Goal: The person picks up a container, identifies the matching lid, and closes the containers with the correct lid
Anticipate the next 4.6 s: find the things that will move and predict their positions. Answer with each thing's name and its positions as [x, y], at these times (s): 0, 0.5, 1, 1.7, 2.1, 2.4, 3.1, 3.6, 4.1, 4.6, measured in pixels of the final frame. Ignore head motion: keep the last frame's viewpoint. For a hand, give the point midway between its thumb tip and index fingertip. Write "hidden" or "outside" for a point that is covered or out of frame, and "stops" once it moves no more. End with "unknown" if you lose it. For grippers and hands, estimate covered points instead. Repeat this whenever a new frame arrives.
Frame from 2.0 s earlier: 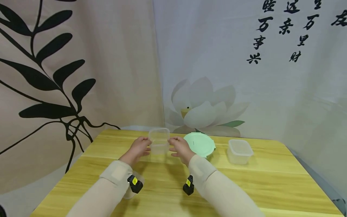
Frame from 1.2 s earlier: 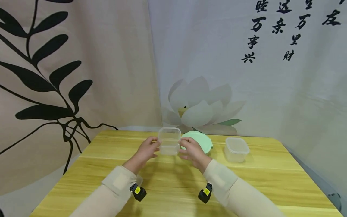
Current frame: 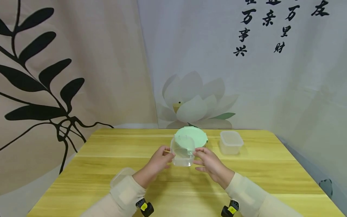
clear square plastic container: [183, 151] [187, 160] [190, 165] [191, 170] stops
left hand: [171, 152] [175, 160] [178, 164] [179, 168] [179, 169] [180, 169] [180, 170] [180, 171] [172, 169] [153, 162]
right hand: [191, 151] [195, 158] [199, 163] [199, 167] [199, 168] [199, 168] [199, 169] [200, 170] [201, 166] [202, 164]

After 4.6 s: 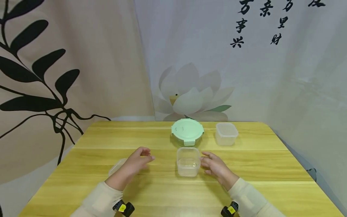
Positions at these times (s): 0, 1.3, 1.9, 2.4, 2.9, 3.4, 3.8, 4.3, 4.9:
translucent square plastic lid: [119, 169] [119, 169] [122, 170] [122, 170] [122, 170] [123, 170] [124, 169] [127, 170] [128, 170]
left hand: [150, 153] [114, 160] [114, 168] [115, 170] [115, 171] [117, 170] [117, 170] [118, 172] [120, 171]

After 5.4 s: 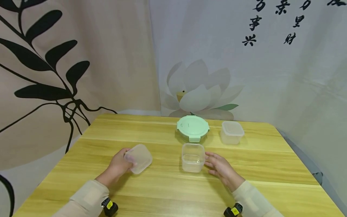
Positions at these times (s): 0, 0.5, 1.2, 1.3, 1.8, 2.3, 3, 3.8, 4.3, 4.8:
translucent square plastic lid: [138, 159] [146, 150] [155, 145] [157, 144] [165, 139] [173, 138] [184, 139] [188, 145] stops
left hand: [131, 159] [138, 149] [147, 144] [149, 143] [157, 140] [165, 139] [173, 140] [178, 146] stops
right hand: [202, 155] [208, 152] [210, 143] [209, 141] [204, 140] [199, 141] [192, 140] [190, 142] stops

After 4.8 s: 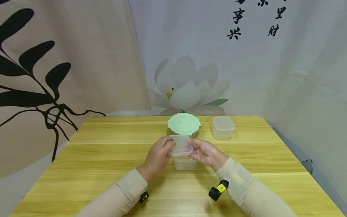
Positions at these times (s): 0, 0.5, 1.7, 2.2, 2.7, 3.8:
left hand: [169, 146] [169, 150] [170, 136] [173, 137] [174, 137] [176, 139]
right hand: [183, 142] [189, 141] [190, 142] [190, 141] [190, 142] [193, 145]

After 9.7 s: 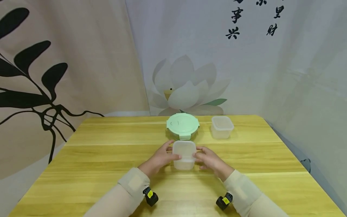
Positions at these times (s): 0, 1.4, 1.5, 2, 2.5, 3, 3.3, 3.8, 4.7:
clear square plastic container: [184, 157] [185, 159] [185, 159] [184, 160] [184, 160] [181, 158] [178, 156] [174, 152] [165, 145]
translucent square plastic lid: [184, 151] [185, 154] [185, 154] [185, 155] [184, 154] [181, 152] [178, 150] [174, 147] [165, 140]
left hand: [175, 148] [176, 151] [176, 152] [174, 156] [175, 158] [171, 157] [168, 155] [163, 151] [153, 144]
right hand: [191, 151] [190, 155] [190, 156] [193, 157] [191, 158] [188, 156] [185, 154] [181, 151] [171, 144]

